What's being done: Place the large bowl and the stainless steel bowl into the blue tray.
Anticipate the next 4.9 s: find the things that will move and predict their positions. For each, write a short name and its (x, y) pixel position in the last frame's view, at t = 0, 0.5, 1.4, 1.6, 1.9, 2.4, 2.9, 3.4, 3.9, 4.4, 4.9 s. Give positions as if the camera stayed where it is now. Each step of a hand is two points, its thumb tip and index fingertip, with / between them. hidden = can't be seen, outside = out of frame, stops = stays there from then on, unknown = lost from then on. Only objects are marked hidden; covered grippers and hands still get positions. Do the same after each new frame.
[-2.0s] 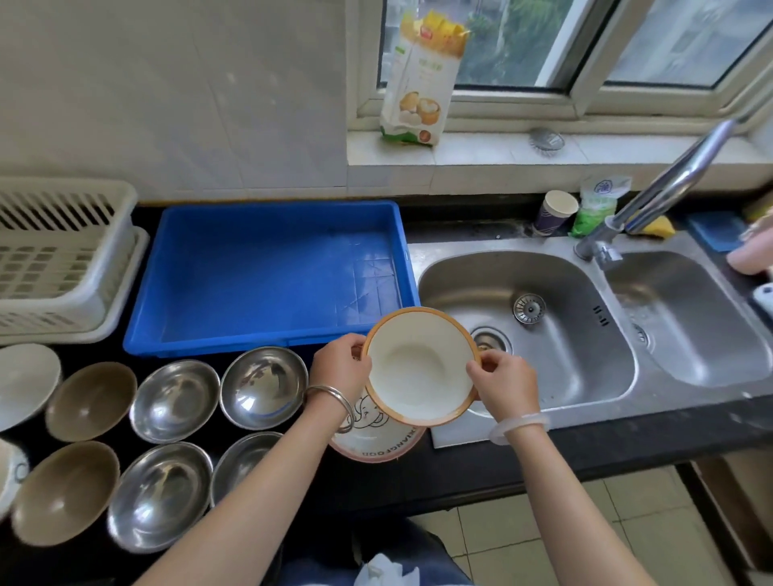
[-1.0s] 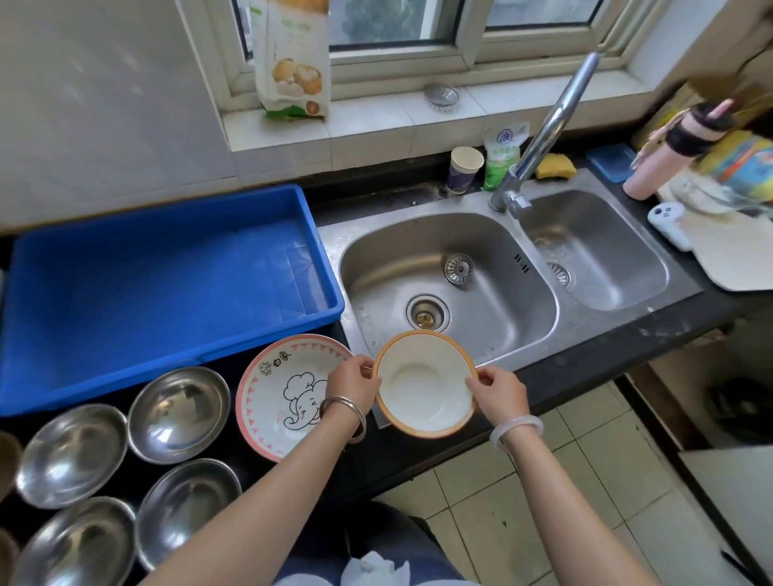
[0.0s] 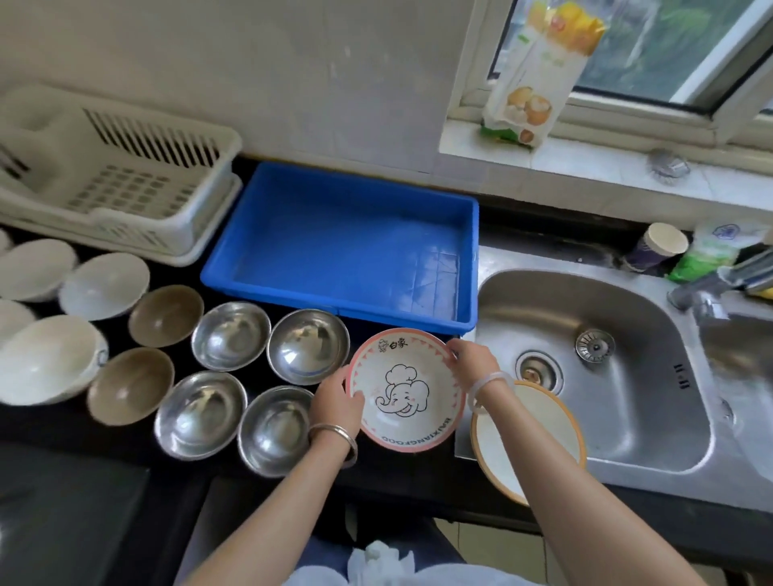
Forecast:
white bowl with orange rim: (531, 437) (531, 437) (531, 437) (531, 437) (531, 437) (531, 437) (531, 437) (531, 437) (529, 441) (505, 391) (352, 241)
large elephant-print bowl: (406, 390) (384, 333) (291, 231) (289, 229) (288, 228) (284, 203) (285, 200) (288, 223) stops
left hand: (356, 391)/(361, 370) (329, 322)/(326, 309) (260, 236)/(269, 232) (260, 232)/(268, 226) (265, 252)/(270, 245) (263, 231)/(267, 228) (266, 233)/(268, 228) (343, 286)/(349, 282) (487, 418)/(486, 396) (451, 371)/(451, 365) (313, 252)/(316, 247)
right hand: (448, 353)/(443, 360) (438, 309)/(429, 306) (349, 249)/(351, 247) (346, 247)/(349, 247) (338, 255)/(338, 256) (327, 232)/(326, 232) (322, 225)/(324, 226) (409, 283)/(399, 280) (575, 448)/(577, 427) (552, 394)/(553, 388) (408, 248)/(408, 247)

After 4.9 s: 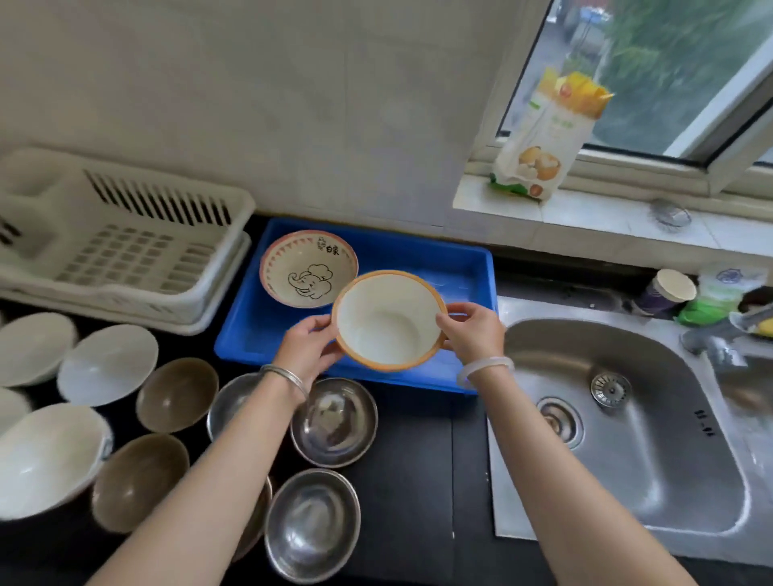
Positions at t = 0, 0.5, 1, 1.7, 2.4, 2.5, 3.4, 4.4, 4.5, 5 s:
white bowl with orange rim: (389, 320) (311, 254) (307, 260) stops
stainless steel bowl: (333, 422) (333, 422) (333, 422) (333, 422) (334, 419) (339, 419) (378, 408) (361, 361) (369, 333) (402, 281)
stainless steel bowl: (313, 526) (313, 526) (313, 526) (313, 526) (318, 521) (318, 520) (354, 444) (355, 405) (363, 377) (399, 312)
left hand: (341, 325)/(342, 318) (272, 268)/(272, 254) (267, 272)/(265, 261) (265, 316)/(260, 307) (289, 474)/(304, 464) (289, 475)/(305, 468) (311, 425)/(320, 419) (316, 386)/(313, 388) (323, 360)/(321, 362) (366, 304)/(368, 300)
right hand: (437, 315)/(436, 313) (353, 245)/(352, 243) (348, 255)/(343, 254) (358, 281)/(349, 280) (372, 426)/(372, 413) (376, 429)/(374, 416) (401, 424)/(390, 426) (399, 395)/(391, 394) (407, 368)/(401, 369) (431, 305)/(426, 307)

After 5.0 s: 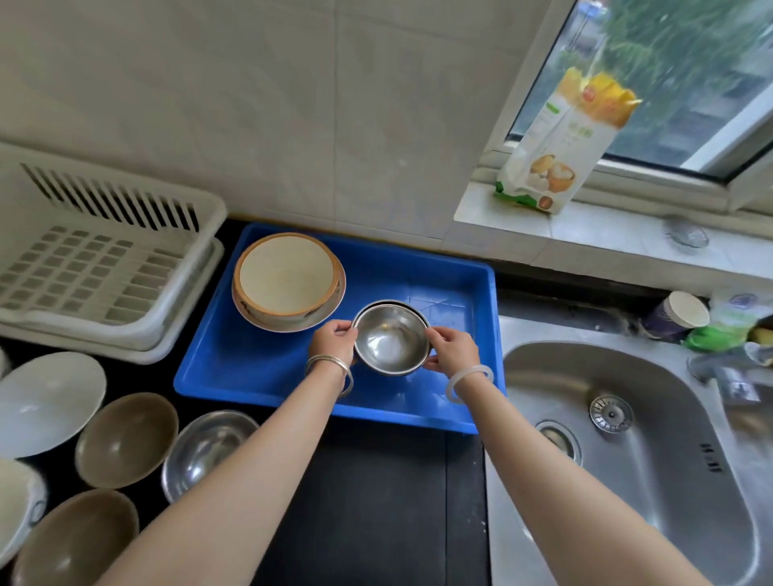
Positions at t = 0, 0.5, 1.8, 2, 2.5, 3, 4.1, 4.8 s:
stainless steel bowl: (395, 303) (391, 287) (386, 315) stops
stainless steel bowl: (391, 338) (389, 321) (380, 301) stops
stainless steel bowl: (205, 452) (205, 452) (205, 452) (205, 452) (205, 452) (215, 462) (216, 550) (358, 320)
stainless steel bowl: (173, 573) (173, 573) (173, 573) (173, 573) (187, 575) (199, 561) outside (365, 357)
left hand: (354, 328)/(357, 325) (355, 323)/(357, 325) (348, 332)/(347, 327) (323, 390)/(323, 374) outside outside outside/(170, 563) (321, 331)/(323, 319)
right hand: (428, 331)/(421, 332) (425, 320)/(418, 321) (425, 308)/(416, 307) (388, 353)/(374, 353) (262, 456)/(276, 421) (272, 450)/(250, 457) (259, 518)/(253, 503) (394, 320)/(386, 315)

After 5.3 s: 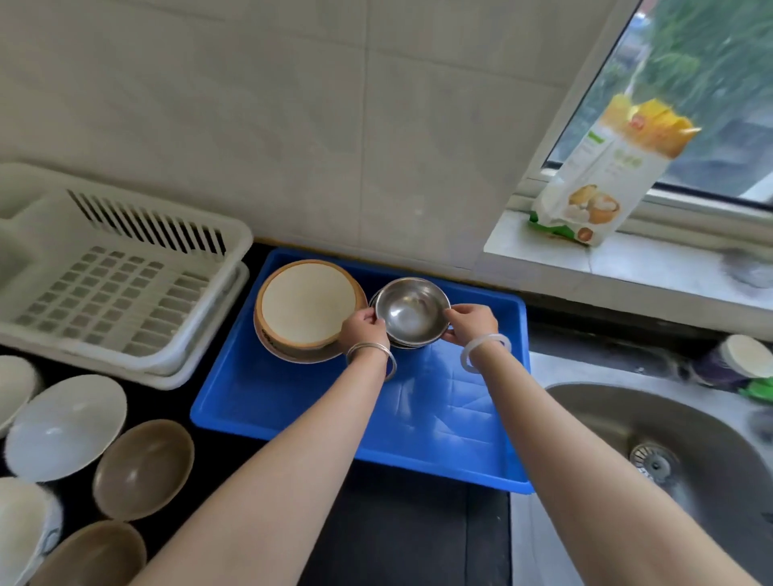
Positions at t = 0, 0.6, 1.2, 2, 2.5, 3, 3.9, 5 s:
small brown bowl: (143, 469) (143, 469) (143, 469) (145, 467) (129, 477) (113, 570) (191, 482) (479, 344)
small brown bowl: (91, 557) (91, 557) (91, 557) (104, 569) (141, 564) outside (221, 515) hidden
left hand: (380, 321)/(375, 311) (389, 329)/(370, 310) (365, 355)/(358, 339) outside outside outside (142, 512)/(151, 492) (455, 362)/(461, 351)
right hand: (447, 316)/(436, 317) (440, 314)/(430, 309) (446, 330)/(445, 318) (183, 465)/(208, 432) (194, 457)/(165, 463) (163, 520)/(159, 511) (229, 460)/(234, 448) (480, 375)/(482, 371)

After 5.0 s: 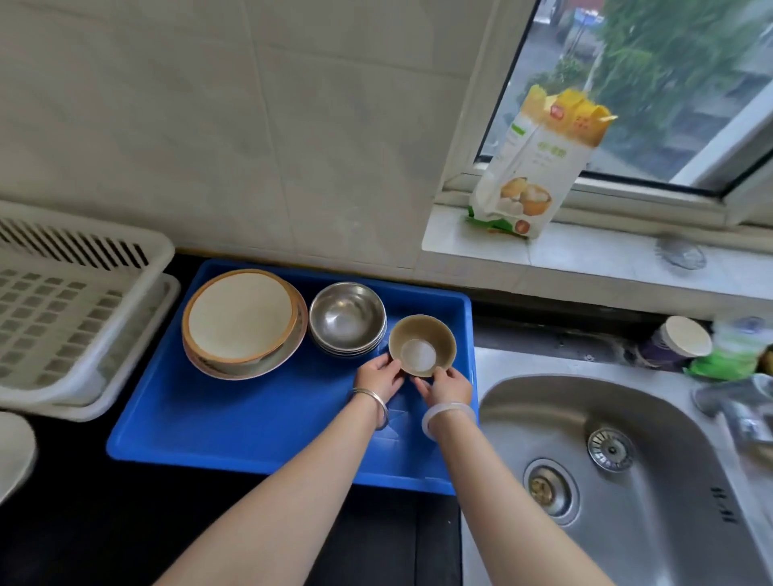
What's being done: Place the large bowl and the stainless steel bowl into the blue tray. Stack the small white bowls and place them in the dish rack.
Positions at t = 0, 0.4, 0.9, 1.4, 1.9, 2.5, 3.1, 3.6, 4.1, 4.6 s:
small brown bowl: (423, 344) (419, 328) (420, 328) (420, 328) (420, 328) (420, 328) (420, 328) (420, 328) (420, 328) hidden
small white bowl: (12, 454) (12, 454) (12, 454) (12, 454) (12, 454) outside outside outside outside outside
left hand: (400, 365)/(406, 354) (401, 351)/(404, 339) (393, 356)/(387, 347) (210, 441)/(209, 415) outside outside outside outside outside outside
right hand: (427, 376)/(427, 372) (435, 354)/(429, 348) (434, 353)/(429, 356) (294, 408)/(280, 416) (11, 479)/(52, 453) outside outside outside outside outside

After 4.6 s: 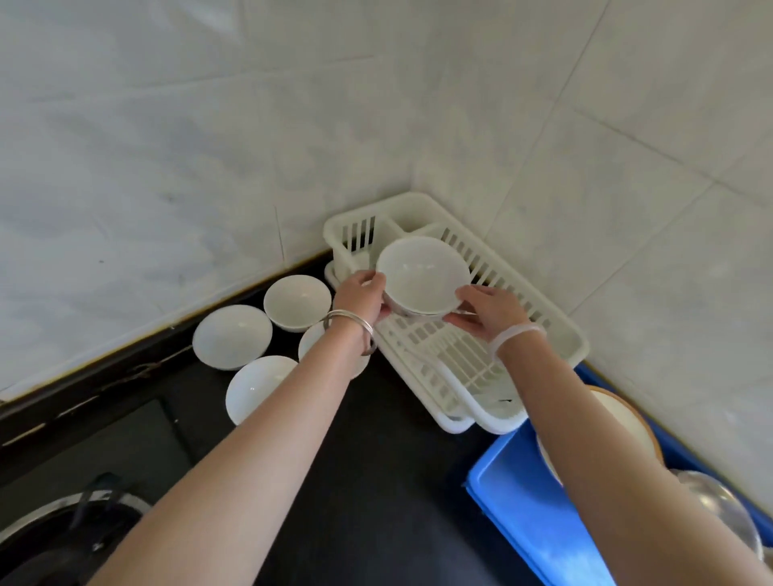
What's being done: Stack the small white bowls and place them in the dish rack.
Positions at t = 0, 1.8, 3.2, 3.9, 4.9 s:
small white bowl: (423, 274) (437, 266) stops
white bowl with dark print: (420, 315) (434, 294) stops
small white bowl: (316, 343) (316, 343) (313, 347) (276, 387) (452, 297)
small white bowl: (257, 387) (257, 387) (273, 394) (283, 427) (447, 339)
left hand: (381, 275)/(382, 270) (401, 267)/(409, 269) (225, 407)/(237, 397) (238, 407)/(237, 397) (410, 297)/(417, 287)
right hand: (454, 292)/(452, 289) (475, 269)/(463, 270) (345, 363)/(336, 359) (309, 386)/(307, 385) (490, 276)/(481, 298)

